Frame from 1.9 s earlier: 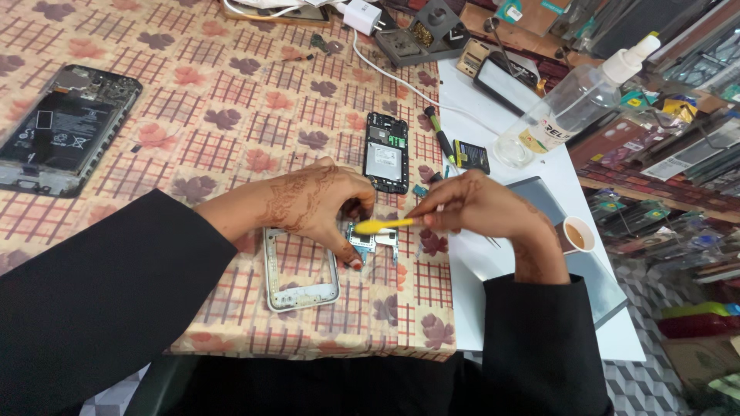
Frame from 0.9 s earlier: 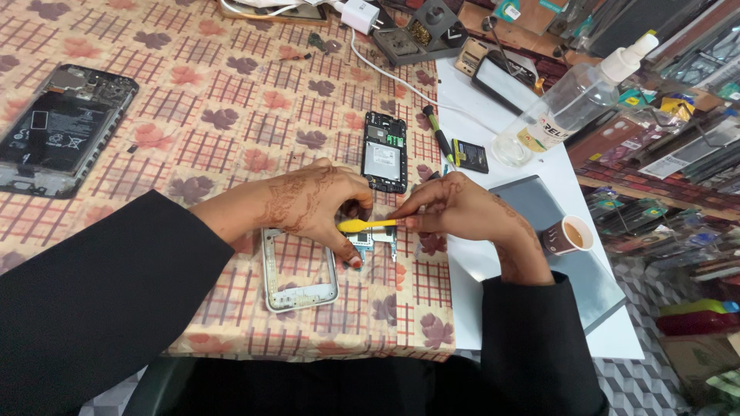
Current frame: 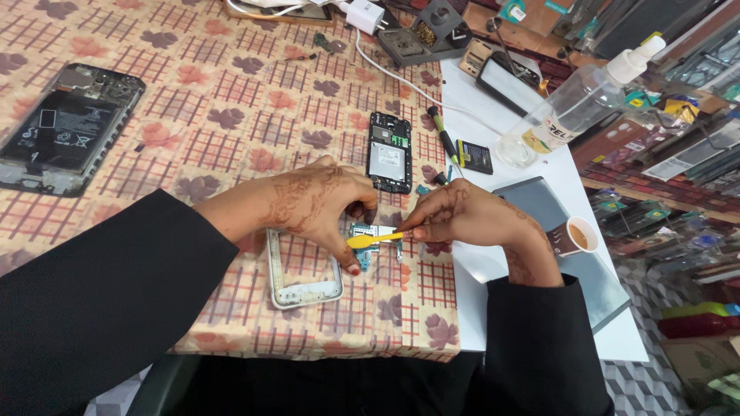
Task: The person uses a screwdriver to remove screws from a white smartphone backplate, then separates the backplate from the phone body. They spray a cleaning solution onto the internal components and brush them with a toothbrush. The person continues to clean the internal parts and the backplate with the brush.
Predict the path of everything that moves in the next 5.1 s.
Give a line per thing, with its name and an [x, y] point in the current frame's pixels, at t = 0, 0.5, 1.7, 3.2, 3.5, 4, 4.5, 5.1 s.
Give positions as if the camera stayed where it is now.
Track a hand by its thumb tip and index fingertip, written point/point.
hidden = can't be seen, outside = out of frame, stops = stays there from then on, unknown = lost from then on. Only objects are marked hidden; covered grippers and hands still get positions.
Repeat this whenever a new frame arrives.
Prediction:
yellow and purple toothbrush: [400, 236] [400, 262] [421, 246] [443, 226] [450, 244] [480, 171] [449, 173] [443, 188]
blue motherboard with silver shields: [375, 240] [374, 239] [370, 237] [372, 236] [371, 236] [373, 230] [365, 235] [366, 253]
small blue circuit board with flex cable: [423, 191] [423, 191] [423, 191] [423, 191] [423, 191] [423, 191] [426, 192] [434, 261]
left hand: [347, 278]/[359, 218] [361, 239]/[361, 219] [355, 244]/[373, 225] [349, 265]/[357, 224] [350, 265]/[358, 222] [349, 257]/[360, 217] [358, 273]/[375, 216] [366, 273]/[396, 193]
right hand: [416, 238]/[406, 232] [420, 261]/[405, 253] [434, 249]/[422, 238] [452, 229]/[448, 218] [458, 245]/[453, 236] [481, 185]/[482, 168] [447, 199]/[445, 182] [429, 219]/[441, 206]

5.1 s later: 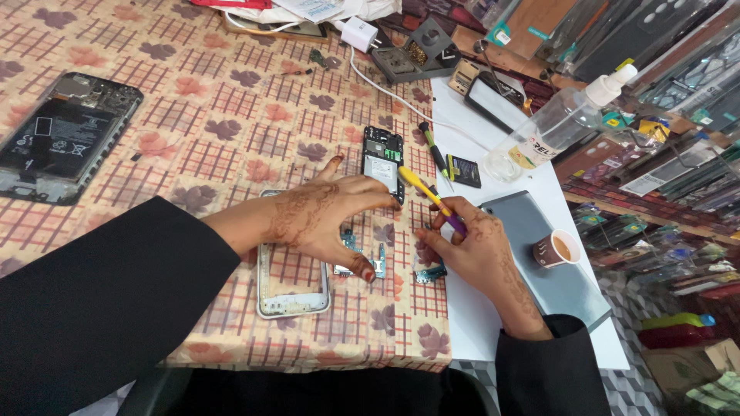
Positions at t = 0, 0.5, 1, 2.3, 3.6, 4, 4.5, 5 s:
yellow and purple toothbrush: [437, 202] [469, 185] [460, 194] [432, 206] [425, 217] [434, 204] [460, 213] [450, 193]
blue motherboard with silver shields: [361, 261] [361, 261] [347, 246] [345, 169] stops
black phone body with white label: [383, 165] [403, 213] [407, 217] [407, 251] [391, 211] [384, 216] stops
small blue circuit board with flex cable: [430, 274] [453, 275] stops
left hand: [362, 286]/[392, 207] [356, 317]/[401, 258] [366, 265]/[380, 243] [369, 279]/[387, 190] [368, 215]/[390, 154] [376, 234]/[390, 159] [377, 242]/[410, 201] [376, 241]/[406, 200]
right hand: [423, 232]/[435, 220] [458, 214]/[472, 193] [455, 219]/[468, 198] [409, 259]/[434, 202] [444, 222]/[441, 210] [445, 214]/[444, 207] [459, 221]/[460, 218] [456, 203]/[461, 197]

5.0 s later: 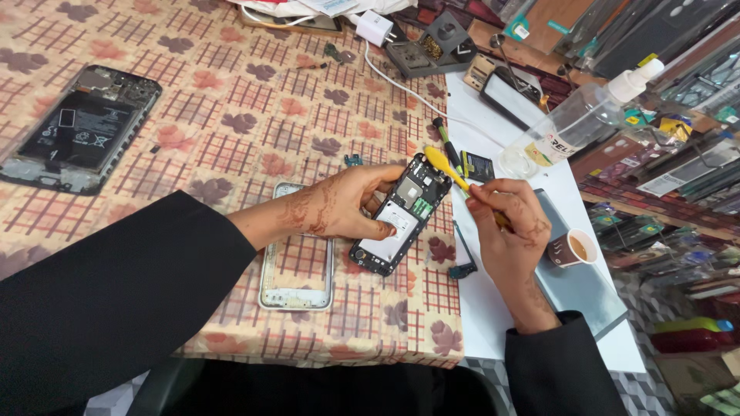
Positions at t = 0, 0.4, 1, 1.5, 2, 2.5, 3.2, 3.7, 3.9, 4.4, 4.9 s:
yellow and purple toothbrush: [466, 187] [435, 214] [446, 215] [461, 221] [476, 200] [477, 194] [473, 189] [472, 192] [464, 192] [441, 216] [445, 216]
black phone body with white label: [401, 214] [399, 212] [400, 214] [394, 208] [389, 201] [390, 198] [391, 199] [389, 194] [401, 219] [396, 205] [397, 189]
left hand: [390, 235]/[421, 194] [386, 234]/[418, 186] [388, 232]/[422, 184] [384, 226]/[416, 178] [379, 219]/[410, 171] [383, 216]/[410, 170] [384, 215]/[411, 169] [384, 202]/[407, 165] [395, 233]/[421, 193] [391, 220]/[413, 183] [390, 207]/[409, 168]
right hand: [471, 197]/[477, 192] [451, 218]/[450, 213] [452, 221]/[453, 215] [468, 228]/[470, 219] [481, 210]/[484, 207] [483, 203]/[486, 196] [480, 198]/[484, 193] [478, 201]/[481, 194] [470, 204]/[472, 196] [450, 227]/[455, 221] [454, 223]/[457, 215]

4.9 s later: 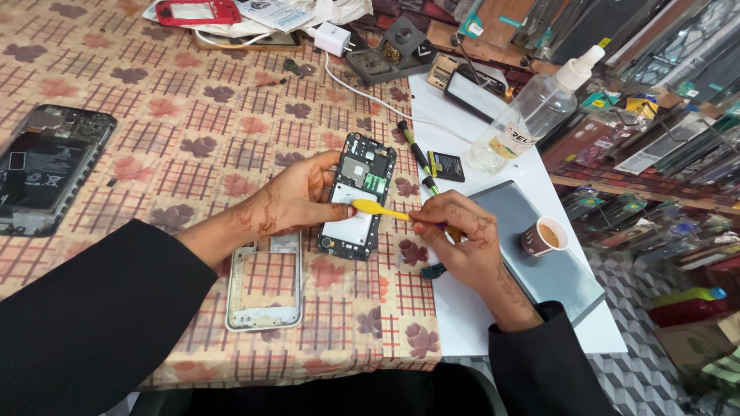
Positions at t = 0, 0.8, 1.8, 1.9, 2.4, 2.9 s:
yellow and purple toothbrush: [406, 217] [431, 191] [431, 196] [435, 199] stops
blue motherboard with silver shields: [315, 172] [315, 172] [315, 172] [315, 172] [336, 188] [359, 207]
black phone body with white label: [357, 196] [354, 202] [360, 259] [354, 270] stops
left hand: [352, 215]/[367, 174] [348, 219]/[367, 179] [353, 269]/[354, 195] [357, 246]/[345, 191] [330, 204]/[328, 155] [351, 221]/[356, 153]
right hand: [416, 223]/[417, 214] [437, 200]/[439, 194] [438, 209]/[447, 200] stops

